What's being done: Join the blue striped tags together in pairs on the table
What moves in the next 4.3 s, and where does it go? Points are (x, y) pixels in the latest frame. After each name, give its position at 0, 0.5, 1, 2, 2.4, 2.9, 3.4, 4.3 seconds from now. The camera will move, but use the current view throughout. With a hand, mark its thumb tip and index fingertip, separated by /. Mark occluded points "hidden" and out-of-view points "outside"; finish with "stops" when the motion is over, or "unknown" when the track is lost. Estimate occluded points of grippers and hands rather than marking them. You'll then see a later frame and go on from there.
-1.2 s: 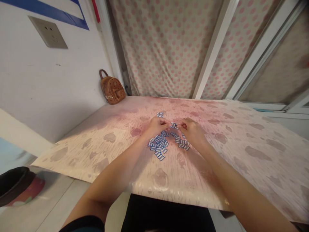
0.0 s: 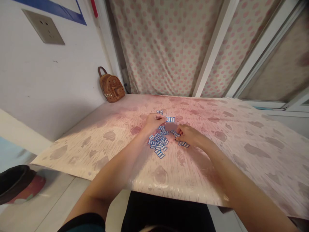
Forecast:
blue striped tag: (176, 134) (176, 123) (176, 120) hidden hidden hidden hidden hidden
blue striped tag: hidden (174, 133) (174, 133) (174, 133) (172, 133) (173, 128) (175, 123) hidden
right hand: (178, 137)/(179, 133) (180, 123)/(180, 124) (179, 123)/(181, 124) (177, 124)/(176, 119) (174, 134)/(177, 134) (177, 129)/(174, 126) (178, 125)/(180, 129) (179, 124)/(180, 128)

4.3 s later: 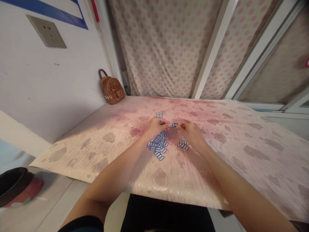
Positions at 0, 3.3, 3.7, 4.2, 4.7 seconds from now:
blue striped tag stack: (174, 125) (166, 113) stops
left hand: (171, 125)/(172, 126) (159, 109)/(158, 109) (157, 125)/(156, 125) (161, 130)/(158, 127) (161, 127)/(159, 125)
right hand: (178, 126)/(179, 130) (187, 122)/(185, 122) (183, 133)/(184, 130) (180, 134)/(181, 131) (182, 129)/(176, 129)

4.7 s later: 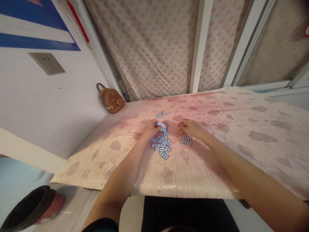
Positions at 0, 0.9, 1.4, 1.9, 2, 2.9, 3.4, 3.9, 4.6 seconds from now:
blue striped tag: (160, 124) (166, 127) (173, 124) (167, 121) (163, 122) hidden hidden hidden hidden
blue striped tag: hidden (174, 129) (176, 125) (176, 124) (176, 127) (177, 131) stops
left hand: (162, 127)/(160, 126) (171, 129)/(169, 128) (172, 125)/(172, 125) (166, 121)/(164, 123) (162, 122)/(161, 123) (161, 129)/(159, 128) (169, 132)/(164, 133) (166, 136)/(162, 134) (170, 130)/(166, 132)
right hand: (183, 126)/(178, 127) (178, 128)/(178, 129) (178, 124)/(178, 124) (180, 126)/(178, 125) (180, 127)/(178, 127) (184, 122)/(181, 122) (184, 122)/(181, 121) (184, 122)/(180, 121) (174, 130)/(174, 132)

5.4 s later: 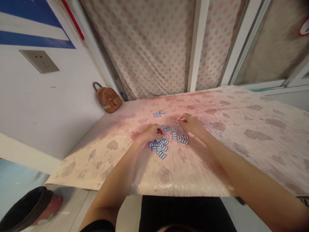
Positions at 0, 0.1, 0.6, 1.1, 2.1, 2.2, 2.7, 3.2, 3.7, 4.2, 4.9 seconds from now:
left hand: (166, 138)/(163, 135) (166, 135)/(163, 134) (163, 136)/(158, 133) (158, 136)/(155, 134) (158, 135)/(155, 132) (161, 141)/(159, 137) (167, 142)/(164, 139) (169, 138)/(164, 137) (167, 137)/(163, 138) (164, 138)/(164, 134) (167, 134)/(165, 131)
right hand: (181, 121)/(180, 119) (181, 121)/(179, 119) (179, 121)/(178, 119) (180, 122)/(178, 120) (179, 122)/(178, 121) (179, 123)/(178, 121) (179, 123)/(178, 121) (171, 132)/(173, 133) (176, 131)/(177, 133) (179, 128)/(180, 130) (170, 128)/(171, 130)

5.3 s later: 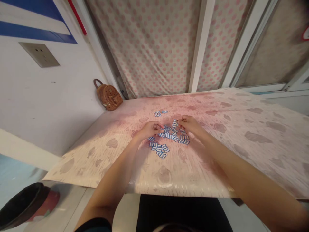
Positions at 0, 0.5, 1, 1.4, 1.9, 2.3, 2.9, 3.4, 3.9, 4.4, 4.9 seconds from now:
blue striped tag: (175, 124) (188, 122) (188, 122) hidden hidden hidden hidden hidden hidden hidden hidden
blue striped tag stack: hidden hidden hidden (171, 126) (176, 121) (183, 113) (182, 114) (171, 121) stops
blue striped tag: hidden hidden hidden hidden hidden (156, 125) (157, 122) (168, 122) hidden hidden hidden
left hand: (166, 132)/(164, 130) (163, 134)/(163, 132) (174, 136)/(173, 134) (171, 126)/(168, 128) (174, 130)/(169, 134) (155, 124)/(153, 124) (155, 124)/(154, 123) (166, 122)/(164, 124) (170, 122)/(167, 125) stops
right hand: (177, 122)/(179, 124) (193, 115)/(193, 113) (190, 114)/(189, 113) (174, 128)/(175, 129) (179, 121)/(181, 122) (187, 114)/(187, 116) (184, 113)/(186, 115) (176, 120)/(177, 121) (175, 121)/(175, 123) (174, 122)/(174, 123) (173, 122)/(172, 120)

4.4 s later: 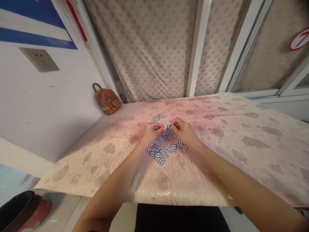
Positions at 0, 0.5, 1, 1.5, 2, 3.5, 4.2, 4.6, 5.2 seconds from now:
blue striped tag stack: (168, 126) (168, 127) (167, 126) (168, 126) (161, 124) (167, 126) stops
left hand: (168, 128)/(166, 130) (168, 127)/(165, 130) (166, 127)/(164, 129) (166, 126)/(164, 128) (159, 124)/(158, 126) (164, 126)/(163, 128) (167, 127)/(166, 128) stops
right hand: (172, 127)/(172, 128) (171, 127)/(170, 124) (169, 130)/(164, 124) (173, 125)/(172, 126) (187, 130)/(187, 128) (172, 127)/(174, 130) (172, 128)/(173, 131) (171, 128)/(173, 131) (170, 129)/(165, 123)

